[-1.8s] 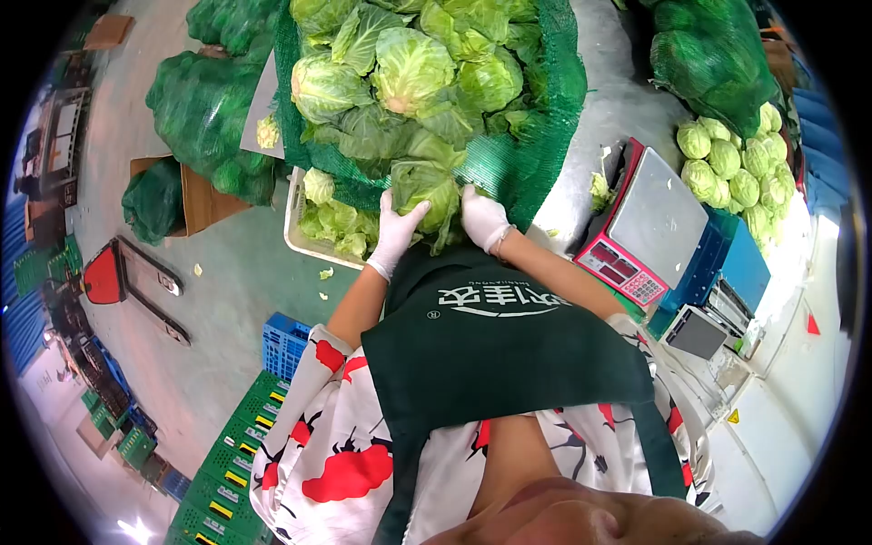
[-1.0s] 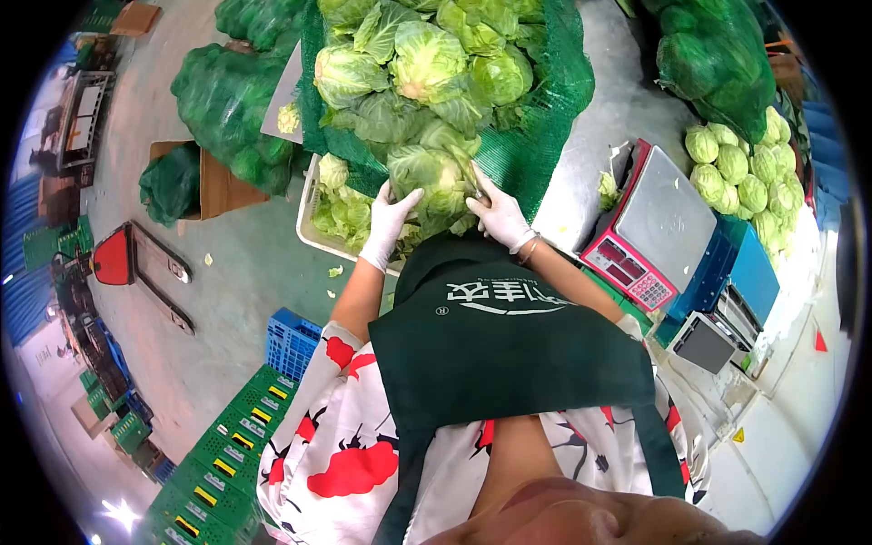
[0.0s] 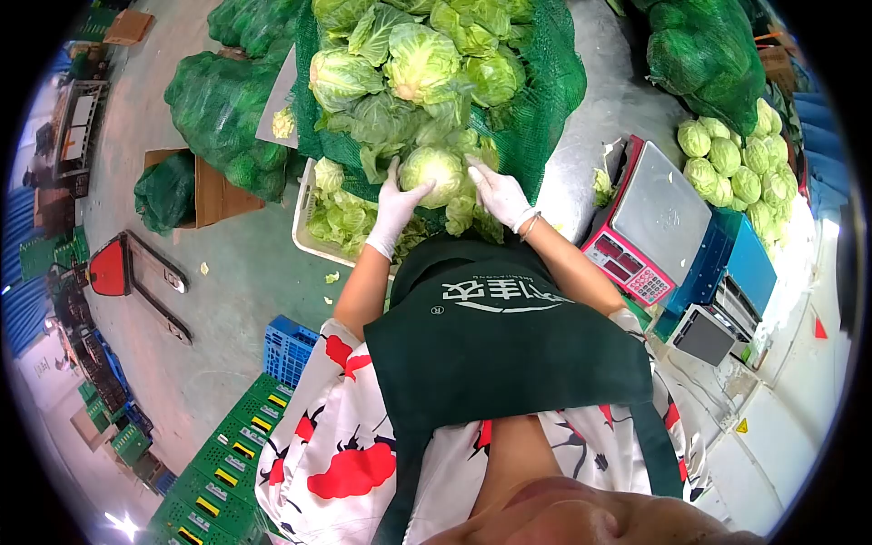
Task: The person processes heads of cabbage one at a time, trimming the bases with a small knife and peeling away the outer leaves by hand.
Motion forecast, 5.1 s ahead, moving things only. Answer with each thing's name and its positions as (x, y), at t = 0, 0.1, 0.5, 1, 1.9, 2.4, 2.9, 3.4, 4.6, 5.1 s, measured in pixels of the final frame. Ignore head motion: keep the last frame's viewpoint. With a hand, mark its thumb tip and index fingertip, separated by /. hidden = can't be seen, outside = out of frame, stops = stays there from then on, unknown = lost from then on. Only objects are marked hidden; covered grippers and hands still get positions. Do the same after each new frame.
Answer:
green cabbage head: (432, 176) (426, 174) (432, 176) (407, 191) (434, 178) (433, 171) (418, 188) (425, 191) (425, 172) (412, 162)
small wooden-handled knife: hidden hidden hidden hidden (439, 165) (428, 171) hidden hidden (472, 134) (449, 126)
left hand: (436, 185)/(405, 160) (442, 189)/(410, 166) (442, 198)/(415, 164) (410, 194)/(410, 192) (451, 207)/(403, 159) (454, 197)/(415, 161) (425, 220)/(394, 173) (436, 219)/(404, 165) (407, 187)/(378, 133) (349, 159)/(410, 146)
right hand: (471, 172)/(466, 164) (461, 179)/(459, 166) (452, 162)/(452, 142) (455, 184)/(453, 169) (450, 179)/(454, 149) (445, 181)/(446, 150) (479, 147)/(482, 136) (446, 165)/(465, 135) (463, 177)/(447, 149) (455, 167)/(462, 113)

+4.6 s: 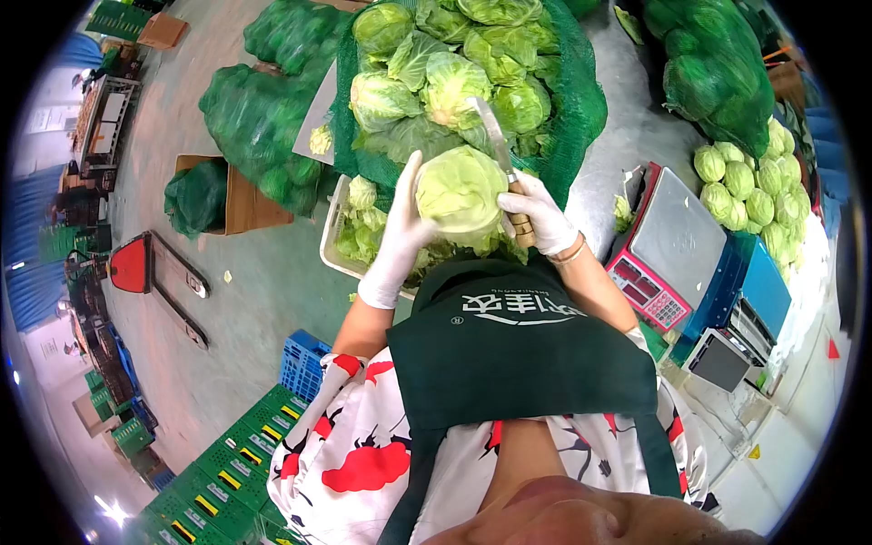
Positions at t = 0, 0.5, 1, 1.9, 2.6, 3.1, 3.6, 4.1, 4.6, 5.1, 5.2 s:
green cabbage head: (459, 191) (447, 182) (449, 200) (446, 202) (505, 196) (767, 210) (797, 271) hidden hidden hidden hidden
green cabbage head: (456, 90) (456, 90) (456, 90) (456, 90) (456, 90) (456, 90) (456, 90) (456, 90) (458, 79) (481, 129) (477, 146)
small wooden-handled knife: (503, 158) (482, 150) (439, 210) (505, 152) (554, 167) (753, 248) (787, 280) (747, 236) (648, 165) (512, 180) (517, 186)
left hand: (444, 203)/(417, 153) (390, 175)/(445, 167) (403, 181)/(450, 184) (461, 234)/(410, 173) (505, 234)/(503, 195) (533, 218)/(545, 164) (591, 192)/(607, 150) (604, 197)/(620, 155) (458, 92)/(433, 62) (494, 152)/(474, 109) (479, 188)/(474, 155)
right hand: (494, 196)/(480, 171) (487, 188)/(495, 138) (469, 224)/(456, 168) (506, 181)/(511, 163) (555, 202)/(537, 178) (777, 234)/(769, 224) (804, 276)/(794, 280) (783, 244)/(786, 247) (651, 135)/(645, 125) (512, 151)/(504, 158) (512, 162)/(508, 162)

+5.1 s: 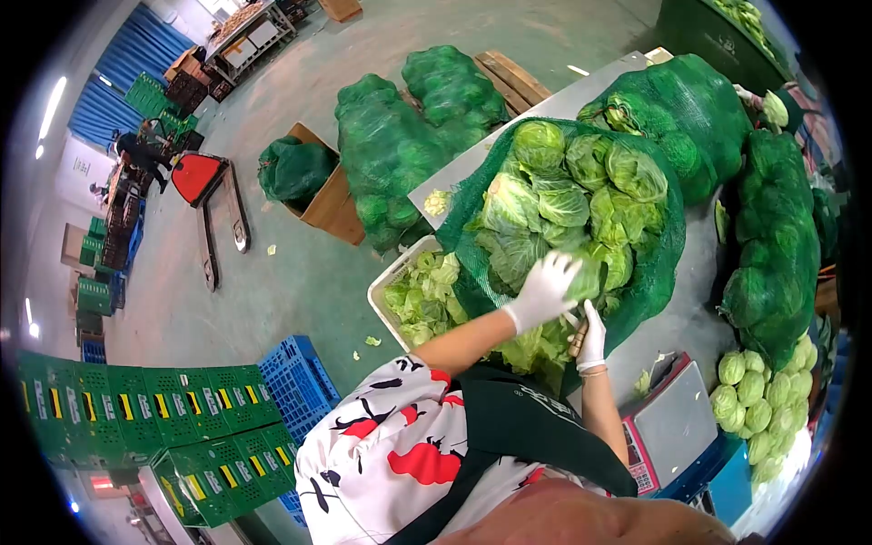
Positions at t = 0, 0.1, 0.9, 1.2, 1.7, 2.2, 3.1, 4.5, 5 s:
green cabbage head: (574, 275) (563, 287) (508, 306) (507, 299) (487, 306) (513, 307) (502, 311) (529, 314) (531, 329)
small wooden-handled knife: (575, 327) (576, 333) (563, 319) (537, 307) (580, 301) (540, 336) hidden hidden hidden
left hand: (575, 300)/(579, 259) (549, 322)/(559, 296) (507, 334)/(485, 289) (514, 324)/(478, 282) (493, 316)/(459, 289) (527, 321)/(482, 293) (501, 317)/(468, 302) (525, 313)/(530, 299) (524, 326)/(533, 310)
right hand: (587, 304)/(578, 306) (583, 313)/(579, 310) (543, 323)/(567, 303) (519, 311)/(536, 306) (567, 305)/(579, 304) (537, 342)/(545, 342) (542, 337)/(544, 339) (571, 340)/(577, 322) (573, 323)/(581, 304)

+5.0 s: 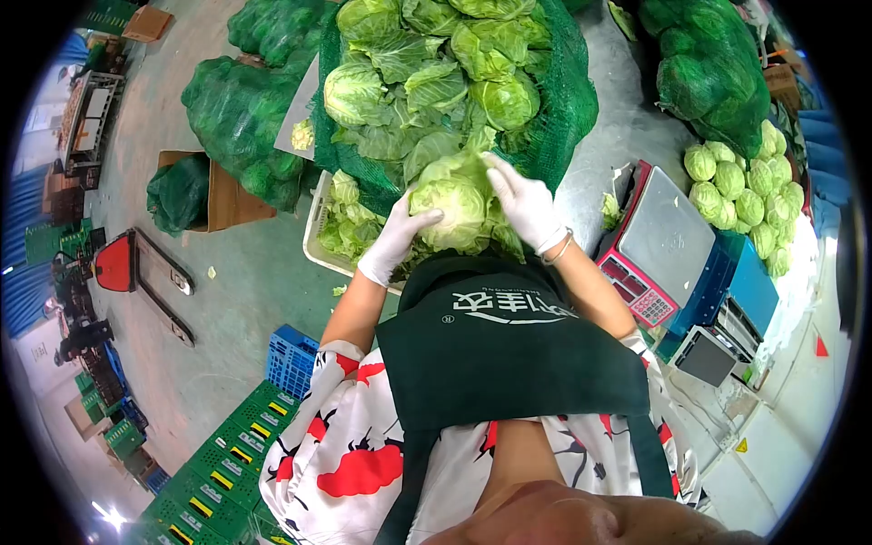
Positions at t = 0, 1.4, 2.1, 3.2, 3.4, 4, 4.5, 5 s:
green cabbage head: (451, 206) (438, 184) (440, 194) (448, 194) (449, 194) (407, 187) (434, 187) (423, 193)
small wooden-handled knife: hidden hidden hidden (451, 181) (472, 178) (506, 145) (473, 149) (521, 131)
left hand: (437, 208)/(441, 185) (455, 214)/(397, 156) (457, 221)/(411, 174) (470, 223)/(423, 169) (469, 225)/(422, 167) (353, 189)/(407, 161) (442, 214)/(407, 161) (379, 184)/(415, 158)
right hand: (490, 178)/(490, 153) (495, 187)/(493, 167) (531, 139)/(531, 127) (469, 205)/(481, 160) (474, 193)/(478, 160) (489, 162)/(494, 141) (457, 189)/(464, 161) (503, 161)/(507, 151)

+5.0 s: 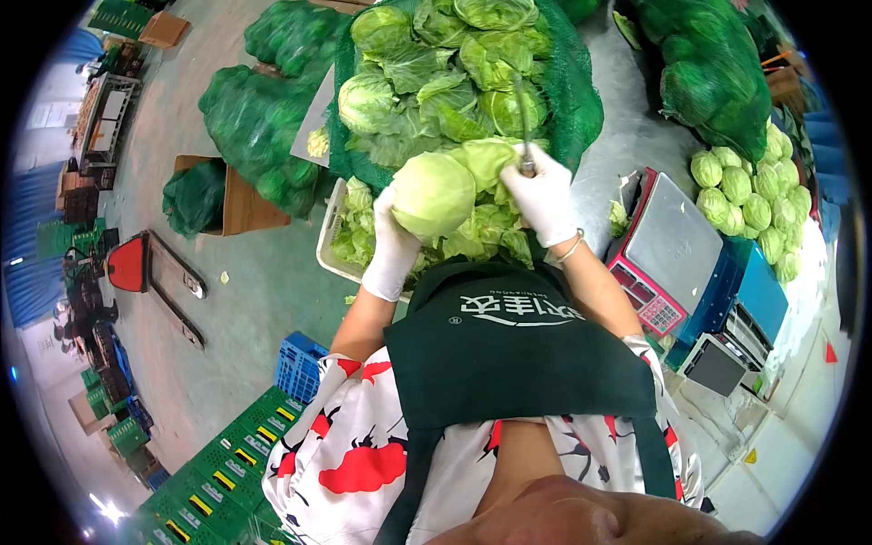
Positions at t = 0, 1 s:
green cabbage head: (432, 195) (477, 183)
small wooden-handled knife: (525, 136) (515, 181)
left hand: (390, 184)/(424, 163) (458, 215)/(438, 137)
right hand: (508, 165)/(512, 155) (510, 190)/(489, 175)

